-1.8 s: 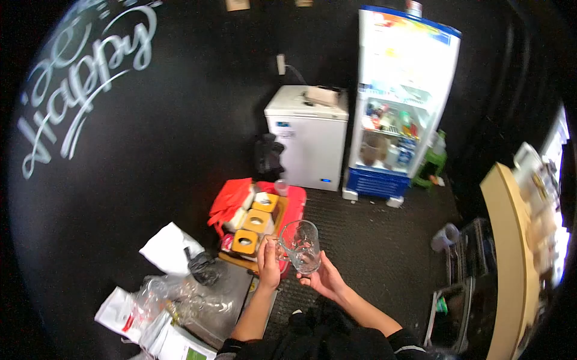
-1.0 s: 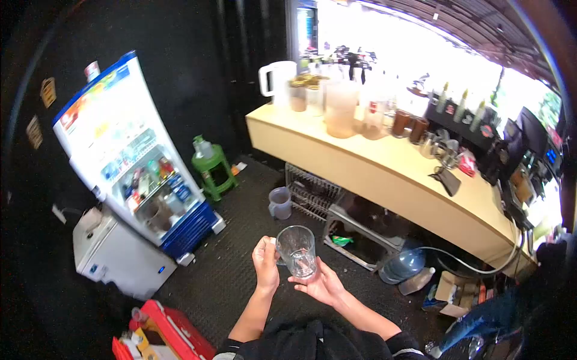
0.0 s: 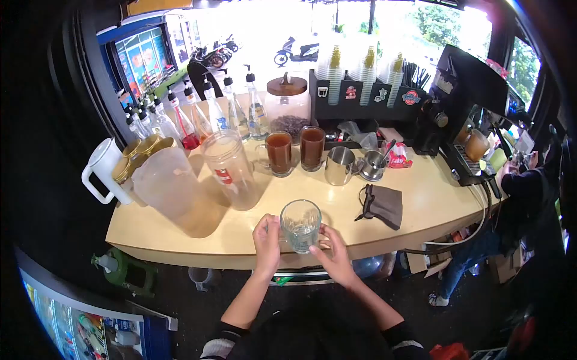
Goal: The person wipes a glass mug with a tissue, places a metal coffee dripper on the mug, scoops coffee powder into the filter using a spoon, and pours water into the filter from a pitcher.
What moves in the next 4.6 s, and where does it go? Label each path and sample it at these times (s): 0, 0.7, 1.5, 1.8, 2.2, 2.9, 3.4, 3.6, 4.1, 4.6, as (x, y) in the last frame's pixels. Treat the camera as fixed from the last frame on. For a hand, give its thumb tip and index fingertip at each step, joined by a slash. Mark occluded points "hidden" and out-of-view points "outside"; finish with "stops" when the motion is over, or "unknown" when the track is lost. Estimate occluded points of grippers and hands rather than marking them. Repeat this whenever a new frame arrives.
clear glass mug: (300, 226) (311, 187) (311, 189) (311, 192) (296, 203) (296, 189) (300, 191) (299, 188) (293, 195) (280, 194)
white tissue: hidden hidden (340, 124) (297, 167) (292, 180) (306, 180) (315, 192) (307, 183) (312, 175) (317, 168)
left hand: (276, 220)/(274, 236) (290, 180)/(291, 193) (289, 181)/(289, 194) (285, 174)/(288, 189) (268, 181)/(273, 197) (280, 174)/(274, 191) (289, 174)/(282, 191) (290, 174)/(281, 190) (282, 172)/(281, 183) (247, 176)/(254, 201)
right hand: (310, 249)/(319, 224) (339, 151)/(335, 151) (349, 126)/(353, 124) (310, 162)/(295, 161) (300, 180)/(288, 180) (319, 184)/(308, 178) (312, 198)/(309, 199) (296, 189)/(293, 191) (293, 187)/(289, 181) (315, 177)/(309, 172)

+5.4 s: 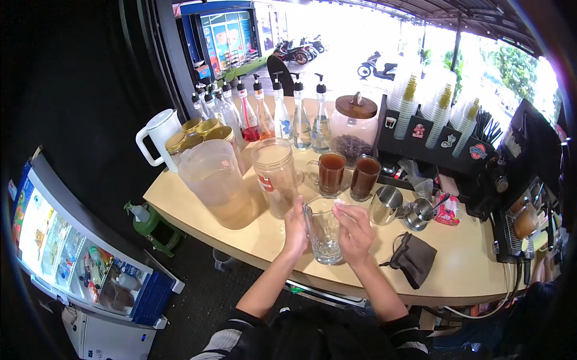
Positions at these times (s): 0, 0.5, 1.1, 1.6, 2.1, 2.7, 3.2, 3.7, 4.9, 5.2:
clear glass mug: (325, 232) (334, 241) (339, 220) (347, 223) (346, 223) (346, 223) (342, 231) stops
white tissue: (337, 208) (339, 216) (388, 204) hidden hidden hidden hidden hidden hidden hidden
metal coffee dripper: (417, 213) (417, 213) (417, 213) (417, 213) (418, 213) (432, 210) (398, 200) (357, 206) (350, 212) (350, 210)
metal spoon: (437, 203) (437, 203) (437, 203) (437, 203) (437, 203) (455, 212) (430, 204) (380, 213) (331, 206) (330, 205)
left hand: (296, 195)/(305, 211) (306, 207)/(311, 223) (311, 205)/(314, 223) (320, 208)/(323, 225) (318, 207)/(322, 222) (318, 207)/(324, 221) (314, 211)/(317, 209) (327, 222)/(325, 214) (338, 228)/(329, 195) (353, 243)/(337, 201)
right hand: (341, 219)/(336, 208) (341, 242)/(336, 228) (396, 209)/(396, 207) (440, 196)/(440, 192) (438, 218)/(440, 212) (446, 219)/(444, 222) (414, 217)/(410, 214) (356, 228)/(355, 229) (386, 236)/(384, 228) (385, 241)/(384, 233)

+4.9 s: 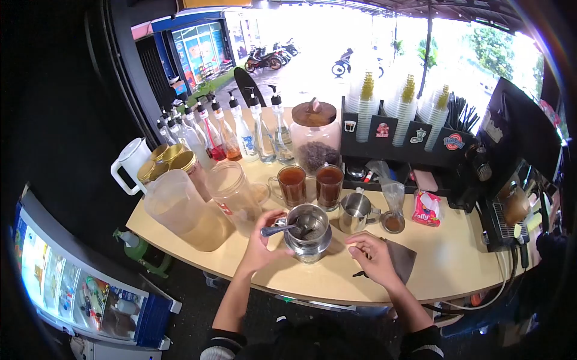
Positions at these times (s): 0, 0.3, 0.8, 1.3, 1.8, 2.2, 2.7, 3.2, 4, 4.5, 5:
metal coffee dripper: (307, 229) (308, 227) (309, 214) stops
round metal dripper lid: (392, 222) (392, 222) (392, 223) (398, 231) (379, 249) (325, 297) (288, 355) (314, 322) (307, 324) (302, 326) (308, 345)
left hand: (296, 247)/(285, 214) (316, 259)/(296, 218) (310, 254)/(284, 209) (310, 255)/(283, 211) (316, 266)/(308, 256) (308, 303)/(312, 294) (272, 357)/(280, 351) (294, 333)/(297, 329) (303, 333)/(304, 330) (294, 336)/(294, 329) (296, 356)/(295, 347)
right hand: (351, 250)/(348, 242) (351, 254)/(349, 246) (385, 234)/(406, 217) (391, 240)/(412, 220) (375, 268)/(392, 235) (327, 318)/(334, 285) (302, 349)/(298, 346) (323, 323)/(322, 323) (328, 300)/(327, 298) (310, 330)/(310, 331) (323, 350)/(324, 348)

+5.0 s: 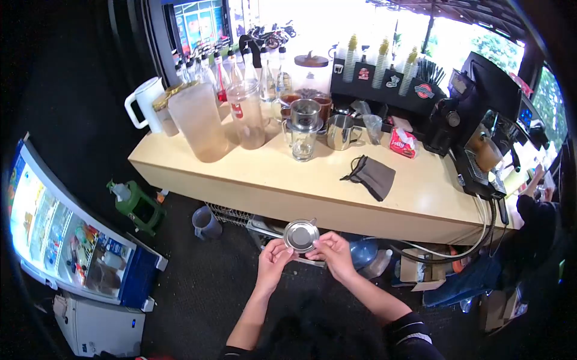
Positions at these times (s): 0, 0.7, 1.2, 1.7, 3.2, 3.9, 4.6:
round metal dripper lid: (301, 236) (364, 143) (357, 140) stops
clear plastic jar with red label: (246, 114) (246, 114) (246, 114) (247, 116) (250, 130) stops
left hand: (289, 249)/(288, 241) (300, 153)/(284, 139) (304, 149)/(284, 128) (256, 128)/(229, 117) (253, 123)/(232, 115) (253, 122)/(228, 116) (257, 127)/(233, 116)
right hand: (316, 242)/(317, 240) (372, 142)/(373, 143) (369, 141)/(371, 141) (298, 78)/(298, 77) (254, 125)/(251, 123) (258, 131)/(252, 127) (252, 131)/(250, 127)

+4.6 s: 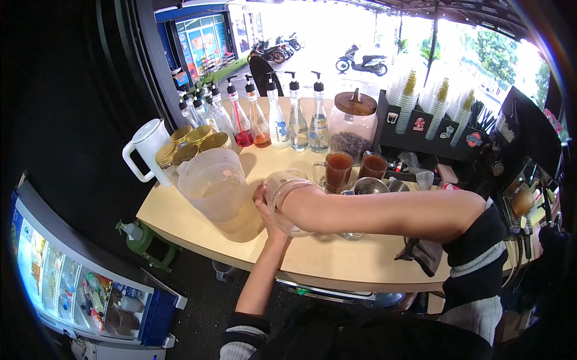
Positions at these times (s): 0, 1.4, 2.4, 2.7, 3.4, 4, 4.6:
clear plastic jar with red label: (288, 201) (297, 182) (289, 176) stops
white plastic spoon: hidden (304, 168) (404, 186) (401, 182) (397, 194) (401, 185) (391, 188)
left hand: (299, 201)/(266, 187) (302, 206)/(265, 184) (310, 207)/(275, 186) unknown
right hand: (300, 218)/(296, 211) (338, 155)/(333, 159) (427, 189)/(424, 186) (425, 187)/(423, 183) (424, 199)/(420, 195) (425, 196)/(422, 189) (421, 201)/(417, 193)

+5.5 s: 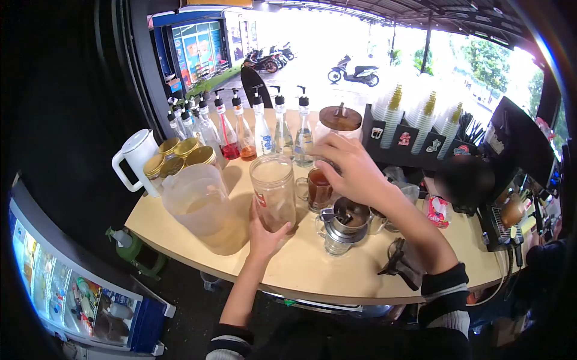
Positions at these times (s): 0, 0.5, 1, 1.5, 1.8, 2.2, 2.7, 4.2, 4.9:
metal spoon: (329, 215) (329, 215) (336, 211) (335, 204) (335, 202) (334, 202) (334, 200) (322, 204) (321, 205)
clear plastic jar with red label: (273, 193) (281, 182) stops
small steel pitcher: (382, 211) (382, 211) (391, 214) (401, 184) (390, 181) (382, 182) (383, 182) (393, 187) (390, 180)
left hand: (290, 224)/(255, 199) (319, 243)/(301, 219) (330, 205)/(328, 201) (321, 197)/(320, 192) (319, 194)/(318, 190) (319, 194)/(318, 188) (319, 194)/(318, 187) (313, 205)/(310, 202) (312, 205)/(310, 202)
right hand: (322, 166)/(314, 154) (398, 216)/(398, 216) (404, 206)/(402, 212) (408, 173)/(418, 176) (394, 170)/(407, 172) (384, 173)/(400, 173) (384, 174)/(400, 175) (396, 177)/(410, 178) (395, 171)/(409, 170)

